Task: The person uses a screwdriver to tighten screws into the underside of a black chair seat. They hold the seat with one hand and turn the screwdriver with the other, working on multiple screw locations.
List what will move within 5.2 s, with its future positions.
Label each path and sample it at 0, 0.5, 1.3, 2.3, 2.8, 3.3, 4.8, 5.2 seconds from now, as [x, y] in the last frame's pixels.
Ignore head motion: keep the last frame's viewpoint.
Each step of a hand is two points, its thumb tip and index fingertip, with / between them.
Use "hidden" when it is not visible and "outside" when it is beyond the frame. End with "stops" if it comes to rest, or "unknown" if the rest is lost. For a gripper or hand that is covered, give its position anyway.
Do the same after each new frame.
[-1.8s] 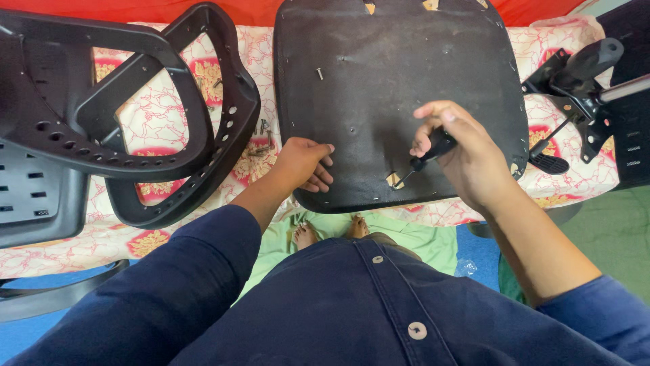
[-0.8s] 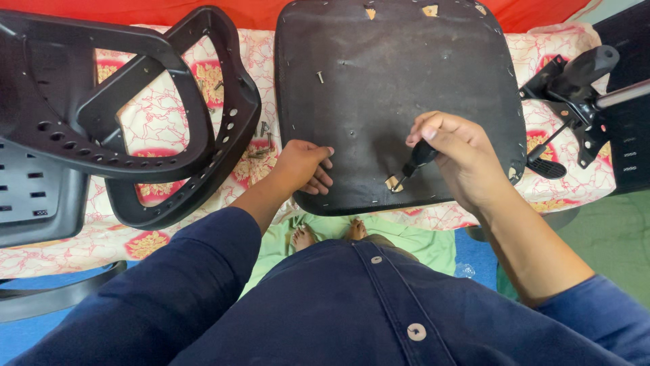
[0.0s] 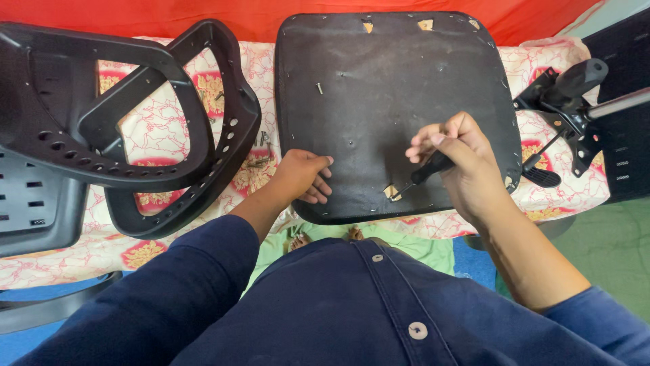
black-handled screwdriver: [426, 171] [420, 163] [434, 169] [439, 177] [429, 169] [430, 167] [440, 171] [432, 173]
small metal screw: [260, 161] [260, 161] [271, 158] [289, 134] hidden hidden hidden hidden
left hand: [330, 161]/[326, 175] [327, 162]/[324, 176] [269, 167]/[266, 151] [305, 136]/[300, 137] [346, 166]/[343, 172] [346, 161]/[339, 179] stops
right hand: [439, 137]/[448, 140] [445, 133]/[421, 139] [457, 144]/[438, 148] [456, 147]/[460, 152] [454, 142]/[435, 148] [471, 134]/[435, 138] [477, 136]/[464, 147] [458, 140]/[446, 147]

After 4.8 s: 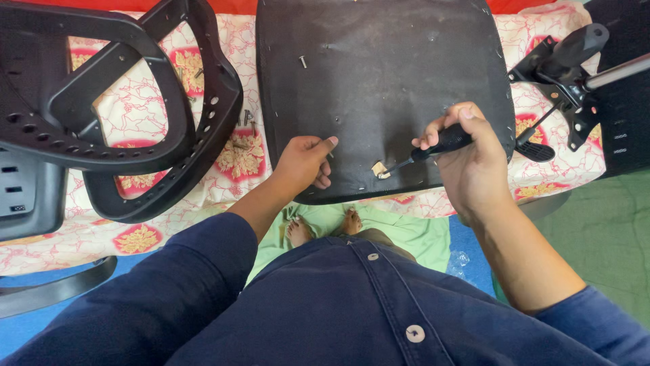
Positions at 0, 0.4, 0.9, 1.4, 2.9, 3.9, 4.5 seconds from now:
black-handled screwdriver: [429, 150] [420, 153] [401, 150] [406, 138] [387, 141] [403, 137] [395, 144]
small metal screw: [380, 175] [382, 175] [379, 175] [375, 172] [367, 171] stops
left hand: [334, 139]/[329, 160] [335, 138]/[328, 161] [336, 141]/[326, 161] [351, 170]/[350, 163] [354, 202]/[369, 176] [355, 202]/[369, 174] [356, 205]/[370, 181]
right hand: [467, 112]/[453, 124] [447, 117]/[434, 125] [408, 117]/[417, 126] [435, 100]/[412, 110] [402, 112]/[399, 119] [426, 98]/[409, 102] [395, 103]/[407, 107]

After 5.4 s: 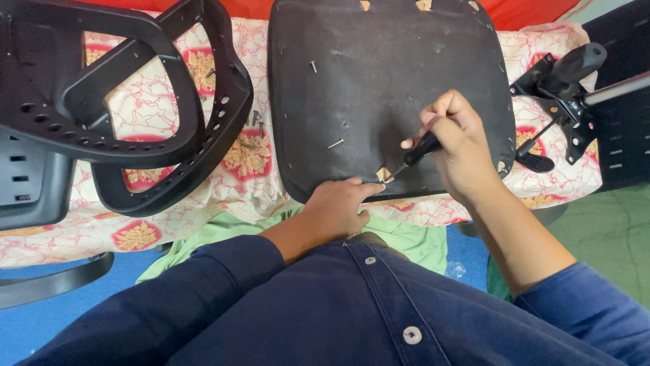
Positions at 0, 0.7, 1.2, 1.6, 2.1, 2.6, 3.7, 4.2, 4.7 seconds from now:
black-handled screwdriver: [418, 151] [412, 149] [406, 155] [408, 148] [433, 139] [423, 143] [426, 153] [424, 156] [413, 150]
left hand: [365, 215]/[381, 188] [365, 213]/[380, 187] [371, 211]/[380, 185] [417, 158]/[403, 146] [438, 172]/[434, 159] [435, 166]/[442, 154] [345, 159]/[333, 116] unknown
right hand: [427, 112]/[435, 115] [446, 118]/[418, 125] [401, 140]/[429, 139] [391, 148]/[420, 148] [422, 134]/[435, 130] [435, 128]/[420, 118] [433, 117]/[451, 126] [444, 111]/[417, 124] [439, 114]/[424, 124]

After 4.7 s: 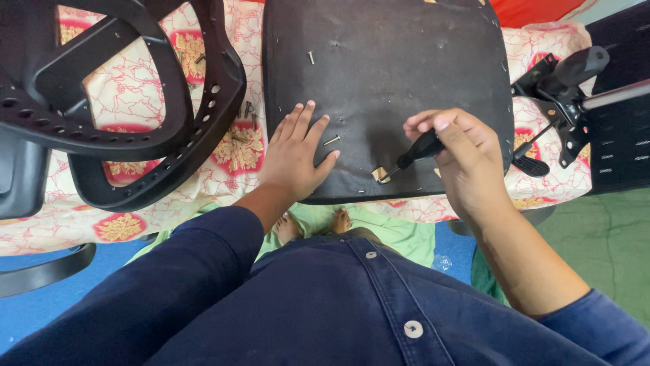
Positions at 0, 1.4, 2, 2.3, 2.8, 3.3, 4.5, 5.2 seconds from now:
black-handled screwdriver: [414, 154] [413, 159] [424, 155] [430, 154] [425, 159] [420, 155] [407, 151] [461, 150]
small metal screw: [332, 140] [332, 140] [342, 148] [351, 137] [344, 151] [348, 155] hidden [386, 178]
left hand: [334, 153]/[325, 115] [335, 154]/[326, 117] [340, 154]/[338, 150] [353, 140]/[349, 135] [347, 148]/[347, 141] [350, 154]/[342, 148] [344, 156]/[336, 150] [385, 181]/[378, 174]
right hand: [443, 117]/[426, 127] [425, 130]/[436, 138] [446, 118]/[450, 125] [469, 120]/[432, 118] [438, 116]/[436, 126] [426, 119]/[441, 127] [429, 117]/[414, 125] [501, 112]/[493, 125]

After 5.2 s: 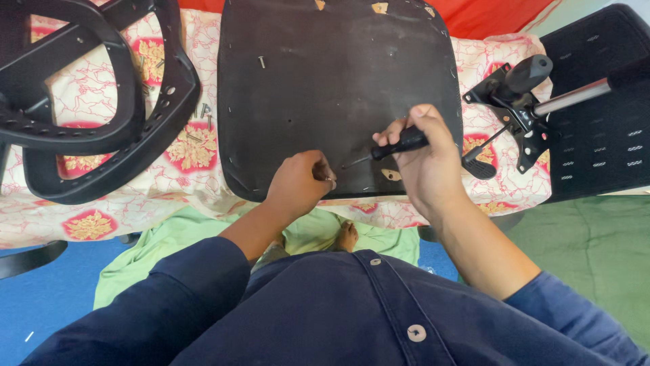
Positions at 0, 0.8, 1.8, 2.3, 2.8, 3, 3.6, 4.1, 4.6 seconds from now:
black-handled screwdriver: [388, 149] [481, 166] [481, 164] [450, 167] [447, 170] [447, 169] [447, 156] [450, 163] [444, 158]
small metal screw: [331, 180] [382, 177] [395, 182] [392, 180] [397, 183] [397, 182] [406, 178] stops
left hand: [333, 184]/[326, 177] [384, 175]/[376, 174] [397, 187]/[396, 181] [395, 188]/[393, 180] [396, 190]/[396, 181] [397, 189]/[396, 181] [396, 187]/[396, 181] [397, 189]/[397, 183] [397, 186]/[399, 178]
right hand: [418, 112]/[415, 125] [520, 141]/[501, 152] [510, 140]/[497, 149] [480, 141]/[464, 154] [469, 146]/[456, 158] [473, 147]/[458, 158] [482, 134]/[441, 131] [477, 138]/[472, 141] [465, 133]/[447, 140]

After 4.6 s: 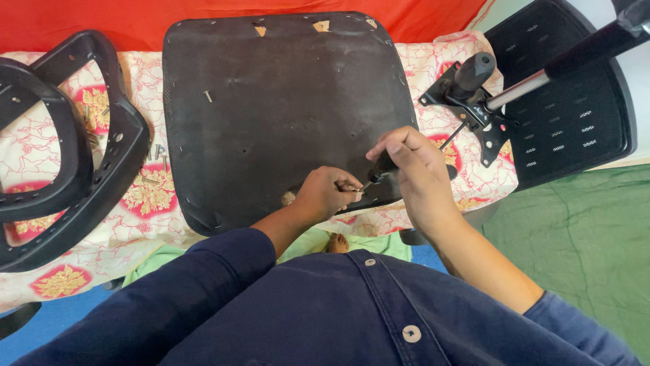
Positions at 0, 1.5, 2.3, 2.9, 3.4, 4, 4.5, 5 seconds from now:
left hand: [358, 196]/[360, 188] [360, 196]/[360, 187] [361, 195]/[359, 191] [360, 194]/[359, 189] [361, 193]/[359, 188] [363, 197]/[362, 195] [315, 169]/[308, 151] [273, 165]/[256, 131]
right hand: [394, 142]/[382, 151] [406, 141]/[400, 148] [391, 144]/[402, 146] [390, 147]/[381, 153] [404, 136]/[382, 143] [409, 136]/[380, 140] [394, 140]/[396, 150] [386, 154]/[381, 160]

